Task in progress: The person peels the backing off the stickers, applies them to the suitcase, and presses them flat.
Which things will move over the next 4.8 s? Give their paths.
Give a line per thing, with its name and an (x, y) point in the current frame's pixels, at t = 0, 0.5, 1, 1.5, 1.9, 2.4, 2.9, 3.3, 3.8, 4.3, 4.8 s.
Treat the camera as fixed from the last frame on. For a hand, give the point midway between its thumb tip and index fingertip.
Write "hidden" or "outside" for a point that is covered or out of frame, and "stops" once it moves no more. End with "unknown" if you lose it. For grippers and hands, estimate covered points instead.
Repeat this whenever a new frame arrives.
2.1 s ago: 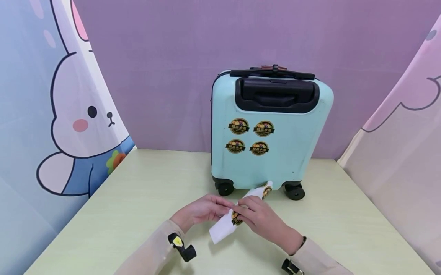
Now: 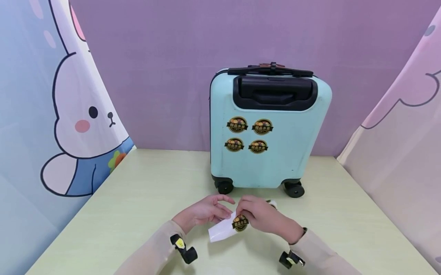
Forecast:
round black and gold sticker: (240, 223) (240, 223) (241, 224) (243, 225) (245, 228) (246, 226) (245, 219) (246, 210) (246, 200) (245, 194) (243, 189)
left hand: (231, 211) (231, 212) (230, 213) (230, 214) (230, 214) (228, 213) (225, 211) (224, 208) (225, 207) (226, 203) (229, 196)
right hand: (237, 215) (239, 216) (241, 218) (242, 220) (244, 220) (245, 218) (244, 211) (246, 203) (246, 194) (246, 187) (246, 181)

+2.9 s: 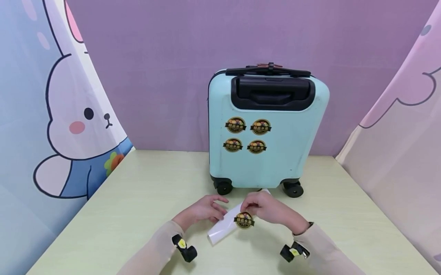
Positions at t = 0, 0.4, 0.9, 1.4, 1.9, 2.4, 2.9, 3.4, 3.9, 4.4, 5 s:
round black and gold sticker: (244, 220) (245, 211) (245, 201) (244, 195) (242, 189) (241, 187) (240, 187) (238, 184) (236, 176) (234, 169) (231, 165)
left hand: (224, 212) (223, 209) (224, 208) (225, 204) (228, 197) (231, 193) (232, 194) (231, 191) (229, 184) (224, 175) (220, 170)
right hand: (243, 212) (245, 204) (245, 194) (245, 187) (245, 182) (243, 180) (242, 179) (241, 174) (242, 168) (241, 166) (238, 166)

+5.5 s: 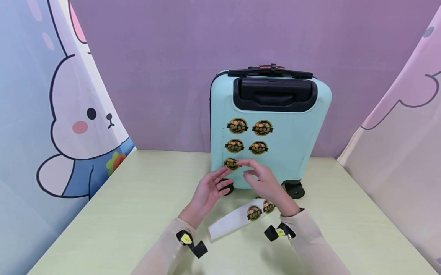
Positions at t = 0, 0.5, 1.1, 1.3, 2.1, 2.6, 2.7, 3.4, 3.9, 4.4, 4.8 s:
right hand: (239, 169) (238, 172) (239, 172) (241, 171) (241, 171) (242, 169) (242, 169) (238, 162) (229, 165) (229, 170) (233, 173)

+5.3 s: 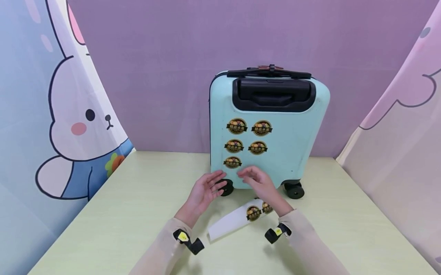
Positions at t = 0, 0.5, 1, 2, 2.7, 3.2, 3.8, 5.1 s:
left hand: (217, 173) (218, 174) (225, 183) (234, 202) (236, 207) stops
right hand: (240, 175) (245, 179) (249, 185) (253, 203) (254, 209) (253, 211) (253, 214) (249, 216)

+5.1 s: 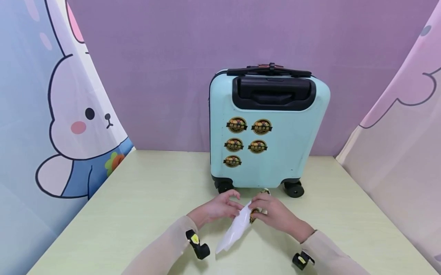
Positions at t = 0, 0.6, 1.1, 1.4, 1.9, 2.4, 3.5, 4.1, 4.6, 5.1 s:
round black and gold sticker: (253, 216) (252, 217) (251, 217) (250, 217) (251, 217) (252, 218) (254, 220) (257, 224) (259, 224) (260, 219)
right hand: (249, 214) (248, 214) (248, 215) (249, 216) (251, 212) (251, 212) (254, 215) (255, 218) (258, 217) (258, 213)

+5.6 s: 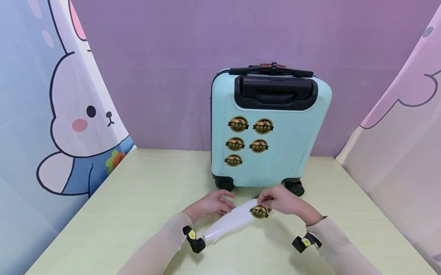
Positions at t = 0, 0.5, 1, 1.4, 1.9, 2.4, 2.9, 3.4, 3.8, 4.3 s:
round black and gold sticker: (260, 212) (259, 206) (259, 202) (259, 198) (257, 194) (255, 189) (254, 184) (254, 180) (255, 177) (255, 171)
left hand: (232, 205) (234, 202) (236, 198) (242, 199) (247, 198) (245, 194) (244, 189) (244, 185) (244, 183) (244, 177)
right hand: (260, 205) (260, 200) (261, 196) (260, 192) (259, 186) (259, 181) (259, 178) (259, 174) (260, 171) (259, 166)

